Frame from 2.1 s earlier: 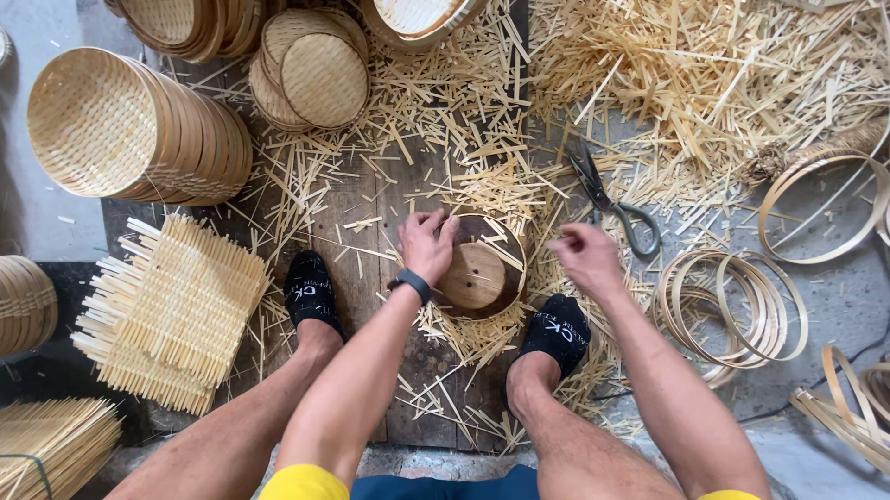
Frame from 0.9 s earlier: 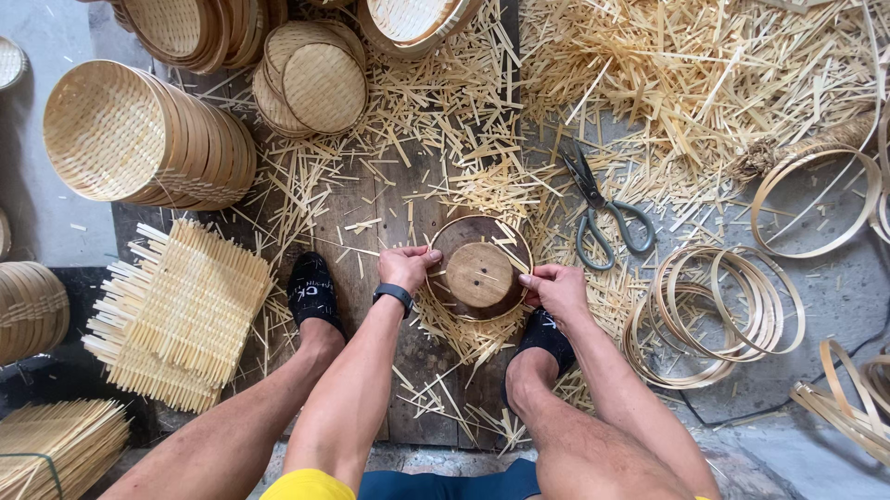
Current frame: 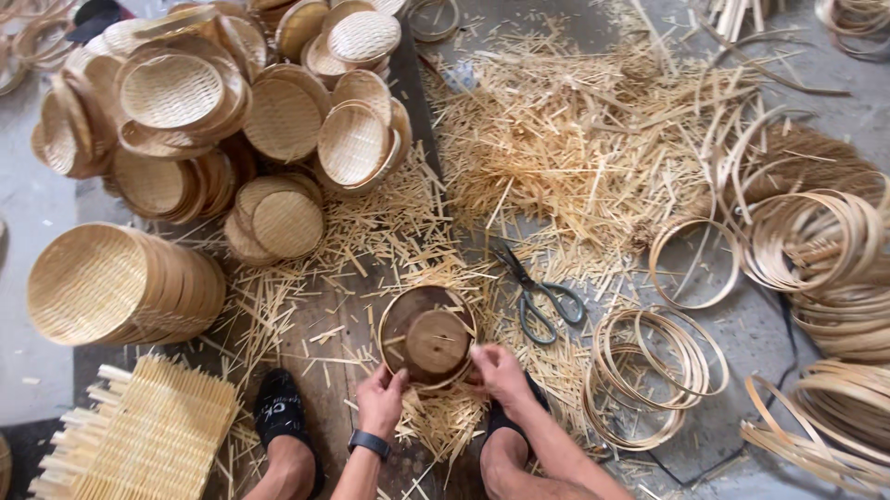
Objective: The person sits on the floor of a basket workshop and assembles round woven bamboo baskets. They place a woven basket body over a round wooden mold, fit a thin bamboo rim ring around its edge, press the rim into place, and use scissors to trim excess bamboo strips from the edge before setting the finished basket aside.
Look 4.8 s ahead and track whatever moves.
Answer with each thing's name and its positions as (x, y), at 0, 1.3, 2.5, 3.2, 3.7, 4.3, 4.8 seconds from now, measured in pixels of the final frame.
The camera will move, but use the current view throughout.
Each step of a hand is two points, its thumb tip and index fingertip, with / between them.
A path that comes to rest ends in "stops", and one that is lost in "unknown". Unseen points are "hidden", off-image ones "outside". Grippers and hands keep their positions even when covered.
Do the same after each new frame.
round wooden mold: (428, 336) (452, 369) (477, 359) (486, 348) (464, 331) (448, 318) (429, 319)
round woven bamboo basket: (427, 339) (398, 355) (390, 304) (85, 257) (72, 259) (79, 270) (79, 270)
woven bamboo mat basket body: (164, 433) (164, 433) (164, 433) (164, 433) (164, 433) (155, 423) (169, 371)
left hand: (408, 370)/(406, 360) (363, 314)/(368, 338) (373, 364)/(390, 341) (134, 301)/(146, 295) (157, 296)/(137, 271) (216, 423)/(208, 417) (200, 342)/(201, 353)
right hand: (471, 348)/(472, 349) (473, 379)/(456, 350) (503, 364)/(490, 342) (512, 340)/(493, 332) (479, 339)/(476, 316) (479, 331)/(474, 336) (490, 322)/(481, 323)

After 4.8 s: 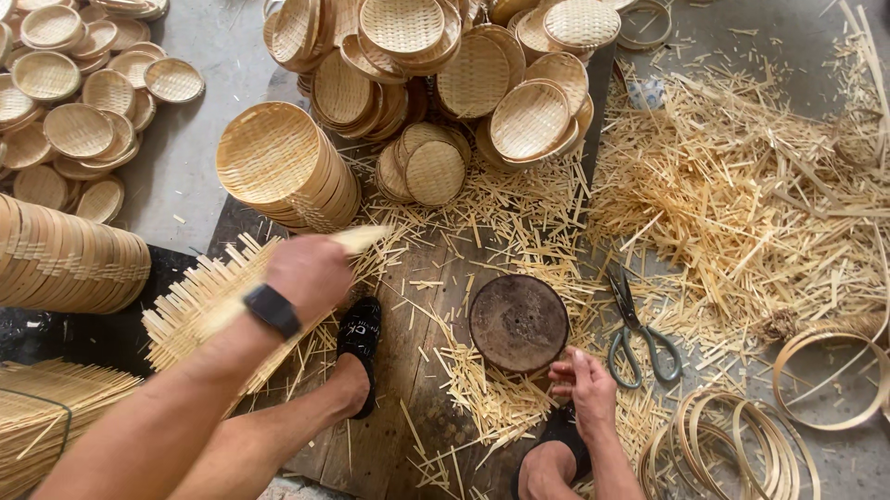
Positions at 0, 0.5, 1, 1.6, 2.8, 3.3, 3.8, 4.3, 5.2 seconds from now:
woven bamboo mat basket body: (299, 271) (518, 326) stops
thin bamboo rim ring: hidden hidden hidden hidden (623, 437) (595, 447) (551, 332) (537, 311) (517, 335)
left hand: (334, 258)/(329, 268) (503, 364)/(506, 337) (470, 319)/(463, 309) (488, 388)/(515, 347) (568, 343)/(582, 357) (524, 274)/(521, 338) (481, 247)/(493, 266) (475, 246)/(471, 279) (470, 313)/(465, 309)
right hand: (579, 354)/(565, 350) (559, 349)/(565, 342) (563, 352)/(569, 344) (571, 360)/(584, 349) (616, 368)/(623, 344) (546, 345)/(547, 337) (666, 292)/(638, 330) (627, 300)/(605, 323) (569, 342)/(574, 337)

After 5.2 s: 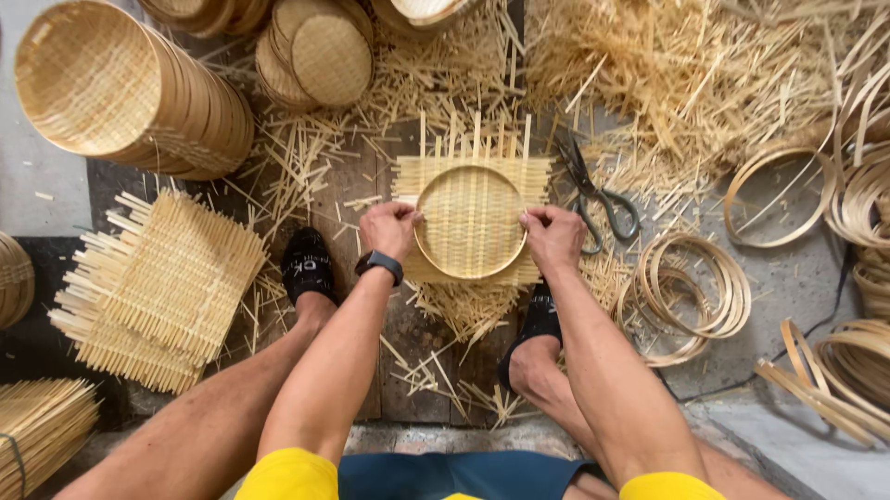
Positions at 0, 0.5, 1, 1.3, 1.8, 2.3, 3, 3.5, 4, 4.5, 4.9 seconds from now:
woven bamboo mat basket body: (471, 219) (471, 219) (471, 219) (471, 219) (484, 206) (475, 221) (475, 223) (474, 233) stops
large metal scissors: (591, 192) (591, 192) (591, 192) (591, 192) (591, 192) (591, 192) (591, 192) (591, 192) (585, 199) (568, 241) (557, 231)
left hand: (417, 212)/(411, 208) (419, 209)/(411, 204) (424, 209)/(416, 203) (424, 210)/(417, 204) (474, 169)/(477, 164) (474, 160)/(473, 163) (499, 204)/(487, 158) (455, 307)/(470, 289) (500, 258)/(462, 207) (483, 272)/(489, 205) (485, 266)/(460, 196)
right hand: (525, 216)/(530, 210) (520, 214)/(524, 209) (521, 209)/(529, 203) (522, 208)/(530, 200) (451, 260)/(447, 214) (490, 175)/(486, 166) (572, 171)/(586, 194) (597, 235)/(604, 227) (576, 240)/(594, 221) (557, 263)/(584, 242) (566, 245)/(584, 236)

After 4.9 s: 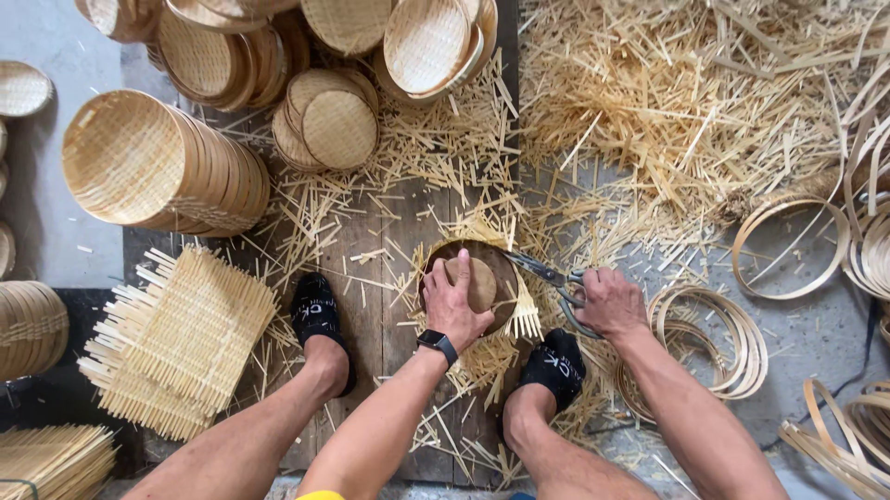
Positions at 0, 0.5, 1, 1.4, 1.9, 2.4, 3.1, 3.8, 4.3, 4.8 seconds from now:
large metal scissors: (559, 282) (542, 269) (534, 265) (529, 263) (530, 262) (542, 265) (534, 262) stops
left hand: (489, 315)/(462, 248) (483, 322)/(485, 252) (500, 315)/(488, 251) (475, 322)/(497, 260) (462, 325)/(508, 278) (483, 317)/(479, 252) (485, 323)/(486, 260) (490, 323)/(486, 258) (471, 332)/(501, 280) (450, 333)/(502, 302)
right hand: (572, 293)/(589, 284) (556, 286)/(578, 273) (555, 280)/(573, 267) (548, 275)/(566, 267) (559, 261)/(568, 263) (571, 270)/(577, 270) (554, 281)/(572, 272) (557, 279)/(577, 265) stops

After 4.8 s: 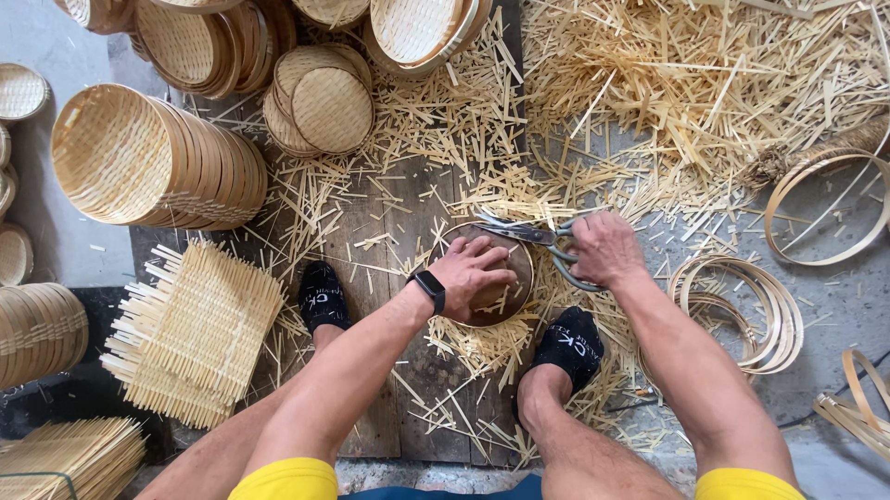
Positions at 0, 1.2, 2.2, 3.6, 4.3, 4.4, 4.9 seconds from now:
round wooden mold: (485, 274) (495, 277) (488, 264) (568, 279) (488, 246) (482, 243) (512, 241)
woven bamboo mat basket body: (485, 274) (497, 277) (489, 270) (435, 248) (245, 102) (122, 93) (87, 131)
large metal scissors: (545, 237) (625, 203) stops
left hand: (461, 314)/(514, 280) (486, 221)/(473, 218) (460, 290)/(459, 282) (404, 188)/(387, 200) (279, 189)/(293, 179) (192, 158)/(204, 149) (167, 190)/(163, 167)
right hand: (576, 249)/(590, 238) (532, 254)/(539, 252) (534, 294)/(530, 292) (615, 288)/(580, 260) (521, 266)/(511, 247) (521, 251)/(511, 247) (558, 251)/(551, 256)

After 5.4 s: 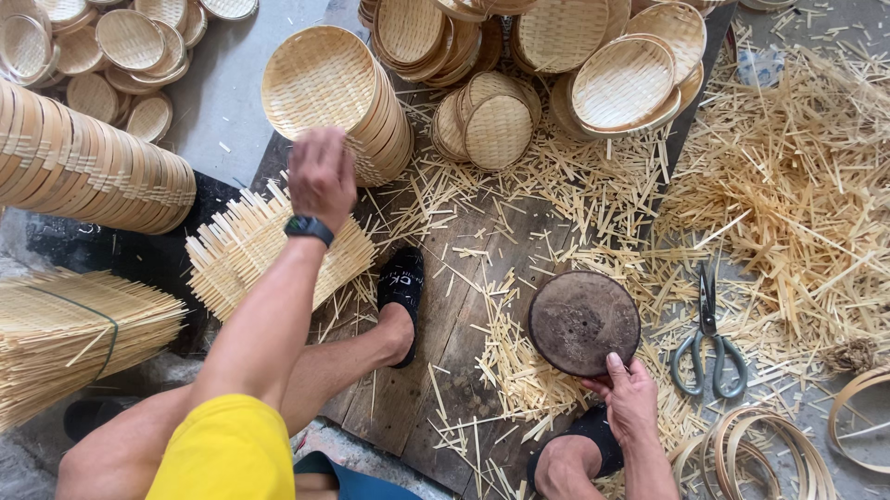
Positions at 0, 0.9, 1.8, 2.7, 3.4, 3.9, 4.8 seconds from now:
round wooden mold: (584, 324) (564, 302) hidden hidden hidden hidden hidden
square woven bamboo mat: (289, 254) (401, 211) (567, 322) (578, 331) stops
thin bamboo rim ring: hidden hidden hidden outside (740, 415) (649, 371) (566, 320)
left hand: (353, 156)/(348, 134) (395, 226)/(386, 235) (510, 302)/(499, 292) (462, 277)/(442, 250) (609, 305)/(610, 286) (596, 277)/(581, 305) (523, 286)/(524, 280)
right hand: (612, 353)/(603, 349) (601, 350)/(584, 355) (602, 353)/(610, 339) outside (840, 484)/(804, 471) (761, 330)/(750, 381) (619, 335)/(627, 330)

